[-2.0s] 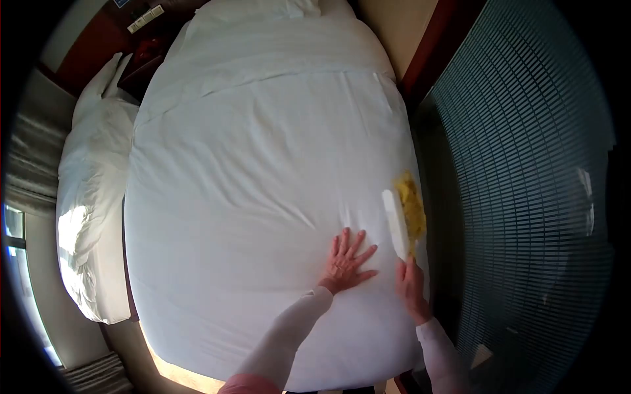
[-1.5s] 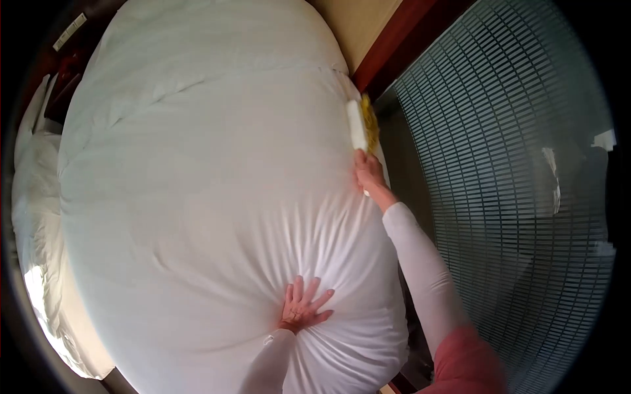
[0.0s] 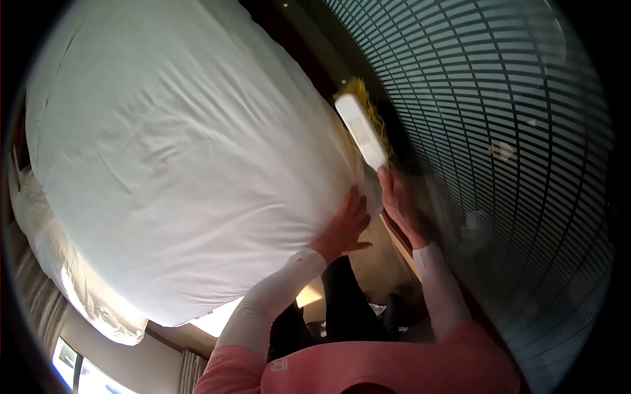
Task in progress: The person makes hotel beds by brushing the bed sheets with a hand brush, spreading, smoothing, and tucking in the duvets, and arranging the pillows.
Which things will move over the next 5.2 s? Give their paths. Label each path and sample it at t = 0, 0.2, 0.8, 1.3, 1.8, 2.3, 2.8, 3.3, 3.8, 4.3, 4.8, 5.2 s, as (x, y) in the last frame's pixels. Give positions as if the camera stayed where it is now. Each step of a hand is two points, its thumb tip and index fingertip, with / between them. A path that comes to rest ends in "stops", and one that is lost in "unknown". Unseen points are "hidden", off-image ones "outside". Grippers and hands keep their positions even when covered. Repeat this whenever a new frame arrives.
white hand brush with yellow bristles: (364, 133) (342, 139) (390, 212) (294, 280) (237, 304) (243, 332) (139, 272) (94, 257) (96, 284) (179, 325) (135, 327) (42, 229)
white duvet: (173, 138) (173, 138) (173, 138) (173, 138) (173, 138) (173, 138) (173, 138) (132, 236) (130, 238) (195, 59) stops
left hand: (364, 246)/(362, 223) (366, 295)/(369, 286) (325, 289)/(324, 279) (274, 322)/(272, 318) (317, 324)/(319, 320) (249, 326)/(253, 320) (202, 305)/(206, 290) (200, 297)/(197, 287) (214, 317)/(219, 317) (208, 333)/(211, 332) (193, 359)/(193, 359) (121, 324)/(124, 321)
right hand: (381, 176)/(380, 179) (366, 176)/(365, 189) (375, 255)/(365, 263) (310, 285)/(315, 278) (248, 305)/(245, 302) (243, 337)/(240, 331) (167, 284)/(174, 287) (111, 258)/(114, 261) (110, 293)/(108, 286) (184, 334)/(182, 327) (146, 339)/(146, 332) (52, 242)/(58, 244)

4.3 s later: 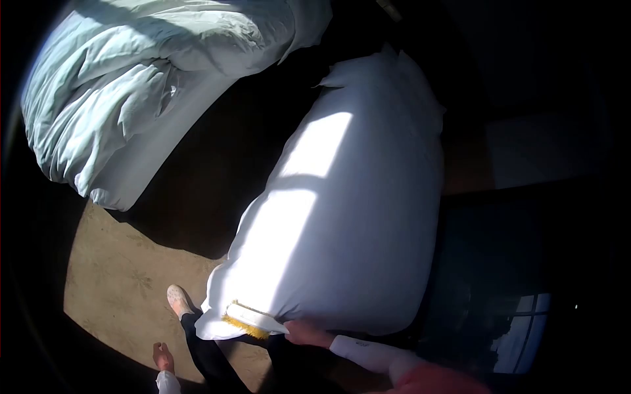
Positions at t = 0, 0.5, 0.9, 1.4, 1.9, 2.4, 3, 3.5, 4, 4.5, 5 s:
white hand brush with yellow bristles: (252, 319) (230, 241) (410, 144) (294, 122) (337, 100) (309, 106) (388, 75) (335, 27) (303, 75) (292, 102) (259, 104)
white duvet: (350, 202) (350, 202) (350, 202) (350, 202) (356, 178) (358, 165) stops
left hand: (164, 346)/(162, 346) (100, 350)/(101, 350) (190, 180)/(185, 184) (327, 71)/(327, 68) (358, 62)/(362, 60) (303, 66)/(303, 69) (306, 18)/(314, 15) (288, 24)/(295, 10) (292, 23)/(298, 11) (285, 36)/(284, 30) (174, 57)/(165, 39)
right hand: (290, 335)/(288, 326) (261, 288)/(270, 281) (404, 156)/(401, 165) (305, 140)/(309, 150) (343, 108)/(346, 111) (307, 108)/(304, 111) (382, 77)/(378, 83) (322, 30)/(323, 32) (306, 79)/(307, 86) (292, 104)/(290, 108) (239, 67)/(239, 74)

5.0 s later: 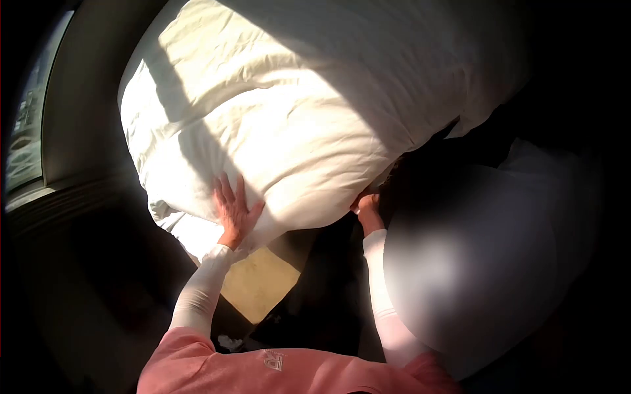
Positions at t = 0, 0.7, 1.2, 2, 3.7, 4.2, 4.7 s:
white hand brush with yellow bristles: (382, 226) (271, 255) (242, 277) (251, 323) (132, 112) (116, 162) (110, 138)
white duvet: (306, 98) (205, 177) (157, 199) (223, 208) (213, 94) (213, 94) (209, 80)
left hand: (262, 199)/(245, 174) (202, 260)/(206, 261) (177, 289)/(181, 281) (201, 290)/(200, 286) (129, 214)/(132, 213) (134, 113)/(138, 111) (133, 122)/(135, 126)
right hand: (368, 181)/(367, 188) (263, 247)/(256, 242) (237, 286)/(235, 278) (236, 330)/(241, 330) (130, 136)/(131, 145) (110, 170)/(113, 171) (101, 148)/(104, 148)

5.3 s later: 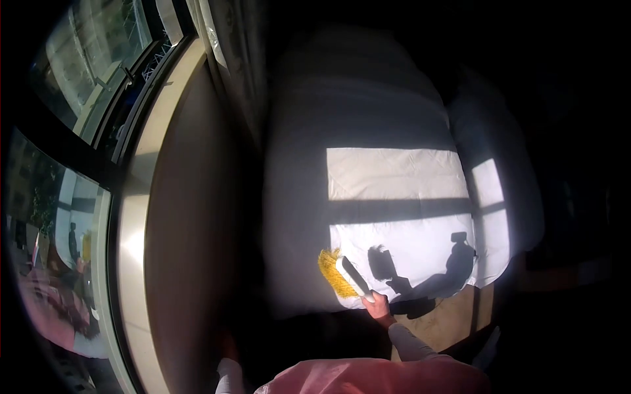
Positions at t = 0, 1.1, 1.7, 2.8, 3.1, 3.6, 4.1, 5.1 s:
white hand brush with yellow bristles: (346, 276) (329, 137) (350, 73) (259, 54) (256, 74) (254, 111) (253, 122) (252, 146)
white duvet: (365, 177) (333, 126) (333, 126) (354, 167) stops
left hand: (225, 329)/(224, 326) (270, 104)/(270, 97) (266, 117)/(266, 115) (261, 63)/(260, 71) (267, 133)/(264, 136) (253, 117)/(257, 126) (263, 173)/(263, 186) (253, 155)/(257, 165)
right hand: (363, 299)/(368, 297) (335, 148)/(338, 152) (354, 80)/(351, 87) (290, 103)/(295, 94) (290, 104)/(295, 96) (277, 132)/(275, 127) (295, 156)/(292, 152) (326, 232)/(325, 230)

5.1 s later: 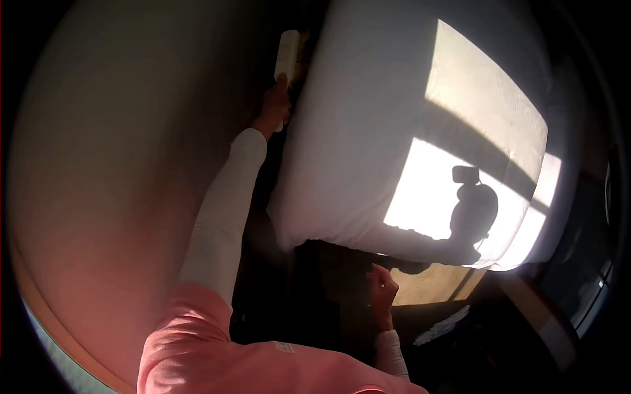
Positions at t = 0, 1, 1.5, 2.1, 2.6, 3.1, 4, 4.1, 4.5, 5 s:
white hand brush with yellow bristles: (289, 59) (461, 155) (389, 302) (429, 241) (377, 236) (445, 250) (472, 288) (495, 266) (478, 254) (545, 193)
left hand: (287, 79)/(290, 102) (369, 251)/(361, 228) (278, 280)/(262, 275) (341, 244)/(320, 232) (356, 347)/(354, 345) (360, 336)/(359, 335) (509, 247)/(512, 232) (490, 278)/(496, 265) (513, 250)/(523, 232) (501, 262)/(512, 239)
right hand: (375, 271)/(375, 265) (451, 190)/(466, 186) (407, 301)/(404, 285) (434, 256)/(446, 246) (396, 246)/(399, 242) (458, 267)/(462, 263) (472, 297)/(471, 299) (492, 276)/(490, 279) (476, 266)/(474, 266) (535, 210)/(534, 212)

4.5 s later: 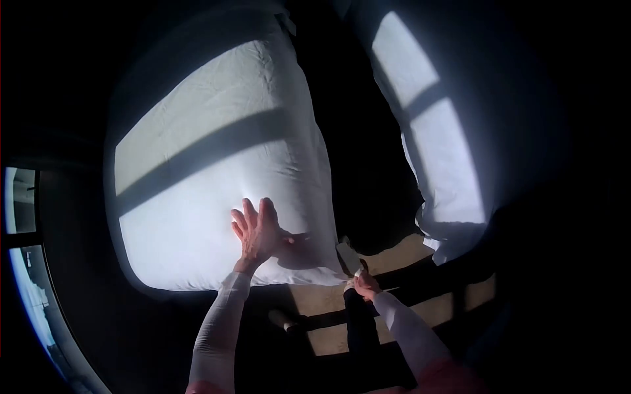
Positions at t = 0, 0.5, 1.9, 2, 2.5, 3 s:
white hand brush with yellow bristles: (350, 258) (304, 98) (169, 74) (196, 44) outside (325, 35)
left hand: (293, 241)/(269, 203) (315, 266)/(302, 219) (322, 266)/(308, 235) (319, 232)/(312, 221) (257, 2)/outside (270, 20)/(265, 13)
right hand: (353, 277)/(361, 277) (308, 139)/(318, 141) (192, 72)/(191, 70) (213, 50)/(215, 50) outside (327, 36)/(332, 41)

